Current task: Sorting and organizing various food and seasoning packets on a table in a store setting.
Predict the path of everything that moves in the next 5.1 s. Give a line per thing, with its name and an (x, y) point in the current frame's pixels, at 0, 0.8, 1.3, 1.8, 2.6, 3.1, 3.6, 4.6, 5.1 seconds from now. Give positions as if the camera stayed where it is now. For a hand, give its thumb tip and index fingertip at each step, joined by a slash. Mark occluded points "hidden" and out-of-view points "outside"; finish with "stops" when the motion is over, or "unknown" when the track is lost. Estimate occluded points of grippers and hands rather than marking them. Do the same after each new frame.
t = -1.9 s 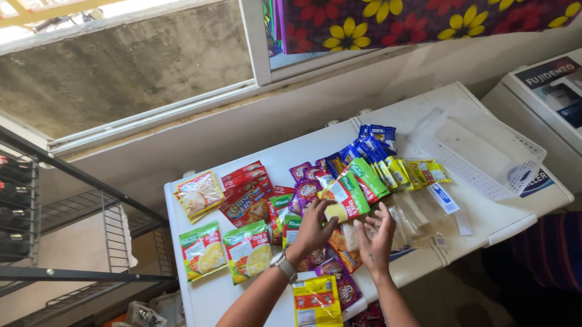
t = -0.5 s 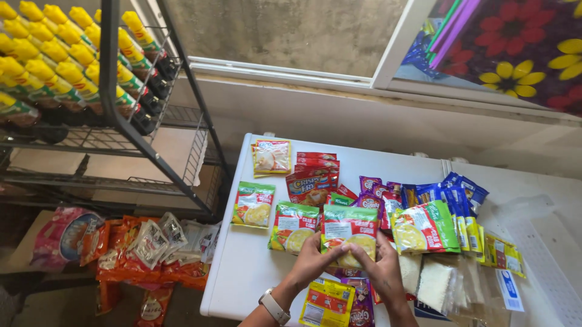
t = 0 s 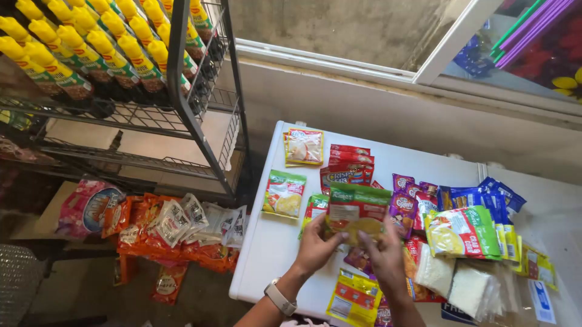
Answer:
green Knorr Crab & Corn soup packet: (357, 214) (283, 189) (282, 185) (285, 184) (286, 193) stops
green Knorr Crab & Corn soup packet: (373, 231) (373, 231) (373, 231) (373, 231) (373, 231) (373, 231) (373, 231) (380, 214) (353, 204)
left hand: (349, 236)/(347, 216) (275, 201)/(270, 178) (279, 202)/(272, 181) (287, 201)/(291, 183) (426, 309)/(405, 267) unknown
right hand: (364, 236)/(383, 212) (294, 217)/(288, 202) (299, 212)/(293, 203) (294, 213)/(291, 211) (401, 245)/(410, 245) (453, 280)/(465, 289) (386, 247)/(400, 236) (395, 224)/(399, 208) (360, 213)/(384, 187)

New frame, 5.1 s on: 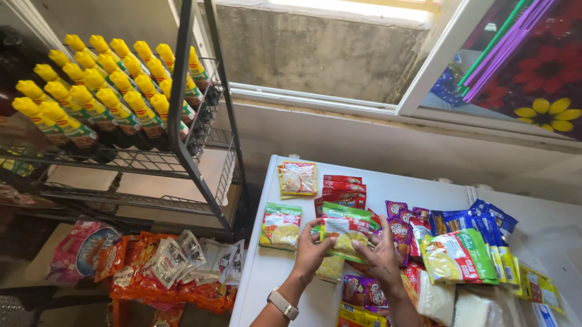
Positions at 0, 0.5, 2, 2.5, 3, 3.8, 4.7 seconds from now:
green Knorr Crab & Corn soup packet: (347, 233) (280, 223) (278, 222) (278, 222) (278, 222) (278, 222) hidden
green Knorr Crab & Corn soup packet: (363, 233) (363, 233) (364, 240) (370, 234) (367, 219) (335, 236) (286, 221)
left hand: (334, 240)/(328, 222) (267, 229)/(269, 218) (351, 252)/(336, 235) unknown
right hand: (355, 241)/(377, 214) (292, 235)/(287, 226) (360, 259)/(369, 241) (378, 253)/(379, 248) (379, 238)/(378, 232) (340, 243)/(353, 220) (297, 218)/(304, 204)

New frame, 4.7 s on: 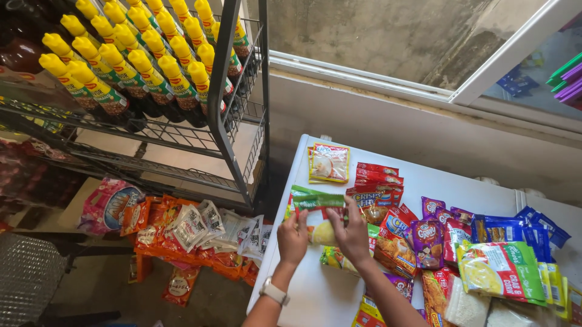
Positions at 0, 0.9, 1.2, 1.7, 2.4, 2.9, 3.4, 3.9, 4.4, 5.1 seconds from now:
green Knorr Crab & Corn soup packet: (318, 215) (311, 205) (308, 212) stops
green Knorr Crab & Corn soup packet: (499, 271) (499, 271) (499, 271) (499, 271) (499, 271) (501, 279) (449, 278) (408, 256) (360, 228) (333, 208)
left hand: (306, 211)/(308, 220) (318, 210)/(313, 191) (325, 219)/(315, 197) (345, 233)/(332, 198) (480, 287)/(484, 257) (484, 263)/(474, 246) (452, 278)/(447, 273) (405, 264)/(402, 253) (312, 226)/(312, 217) (308, 224)/(307, 210)
right hand: (329, 213)/(337, 198) (321, 223)/(324, 211) (435, 241)/(432, 219) unknown

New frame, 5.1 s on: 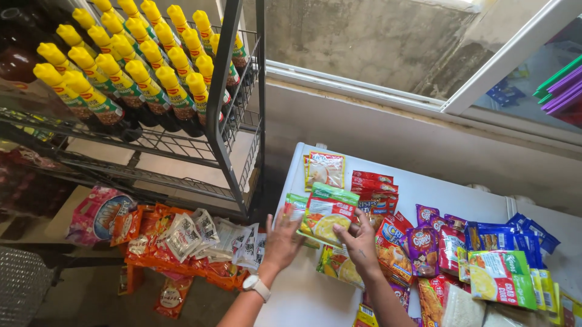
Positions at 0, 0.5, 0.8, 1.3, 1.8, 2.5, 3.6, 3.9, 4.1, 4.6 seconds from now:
green Knorr Crab & Corn soup packet: (329, 215) (306, 216) stops
green Knorr Crab & Corn soup packet: (501, 277) (501, 277) (501, 277) (501, 277) (501, 277) (487, 279) (403, 276) (384, 279) (360, 274) (284, 288)
left hand: (305, 231)/(303, 218) (298, 225)/(292, 204) (299, 226)/(291, 204) (298, 228)/(288, 208) (389, 254)/(385, 251) (453, 288)/(449, 285) (389, 273)/(388, 271) (374, 277)/(371, 267) (349, 286)/(346, 266) (276, 302)/(282, 308)
right hand: (335, 226)/(346, 208) (309, 231)/(328, 197) (305, 240)/(309, 225) (305, 240)/(308, 227) (422, 261)/(429, 253) (469, 291)/(492, 287) (406, 290)/(409, 262) (389, 286)/(404, 256) (365, 296)/(396, 249) (299, 305)/(296, 274)

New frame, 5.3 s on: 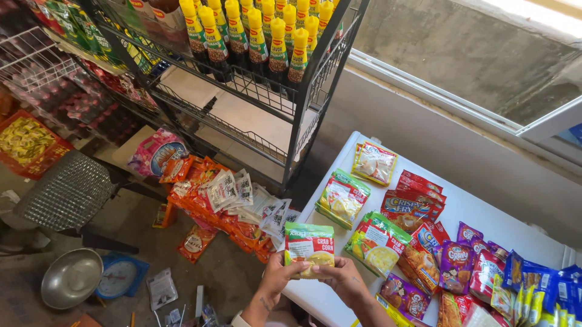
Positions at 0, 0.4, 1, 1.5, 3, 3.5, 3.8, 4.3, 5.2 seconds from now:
green Knorr Crab & Corn soup packet: (309, 250) (313, 260) (340, 212) (354, 190) (348, 195) stops
purple gravy mix sachet: (456, 266) (456, 266) (456, 266) (456, 266) (448, 259) (452, 272) (369, 261) (330, 225) (336, 216)
left hand: (307, 263)/(307, 255) (304, 252)/(310, 258) (323, 221)/(317, 192) (336, 198)/(337, 173) (374, 259)/(381, 245) (382, 272)/(386, 258) (365, 254)/(363, 246) (321, 222)/(323, 216) (323, 217)/(327, 206)
right hand: (316, 269)/(313, 262) (325, 256)/(316, 263) (349, 235)/(368, 205) (355, 213)/(363, 193) (445, 267)/(462, 269) (451, 273)/(456, 266) (374, 265)/(374, 251) (342, 225)/(340, 220) (371, 236)/(374, 227)

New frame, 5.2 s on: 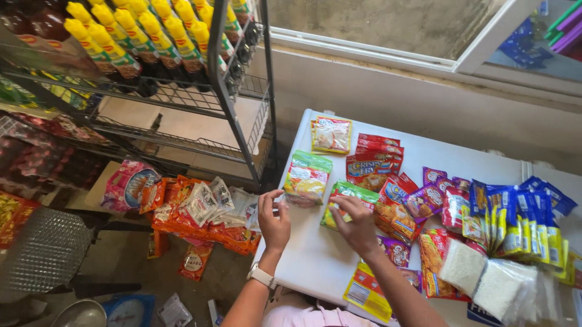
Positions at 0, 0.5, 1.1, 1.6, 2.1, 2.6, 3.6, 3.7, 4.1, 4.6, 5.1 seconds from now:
purple gravy mix sachet: (394, 251) (394, 251) (384, 249) (366, 253) (294, 214) (295, 203) stops
purple gravy mix sachet: (411, 281) (411, 281) (411, 281) (411, 281) (411, 281) (411, 281) (411, 281) (411, 281) (411, 300) (400, 301) (413, 302)
yellow seasoning packet with red panel: (369, 292) (369, 292) (369, 292) (369, 292) (369, 292) (369, 292) (369, 292) (369, 292) (357, 269) (361, 264) (361, 264)
left hand: (283, 203)/(284, 191) (388, 266)/(394, 257) (386, 271)/(398, 238) (362, 237)/(362, 234) (289, 214)/(290, 210) (288, 209)/(289, 205) (372, 289)/(374, 283) (383, 301)/(382, 296) (372, 293)/(376, 275) (368, 318)/(380, 281) (389, 291)/(390, 287)
right hand: (331, 208)/(332, 199) (392, 255)/(400, 235) (393, 248)/(400, 238) (375, 245)/(370, 239) (309, 218)/(308, 213) (304, 210)/(304, 207) (399, 279)/(400, 273) (403, 296)/(407, 290) outside/(392, 287) (382, 326)/(382, 310) (410, 306)/(407, 296)

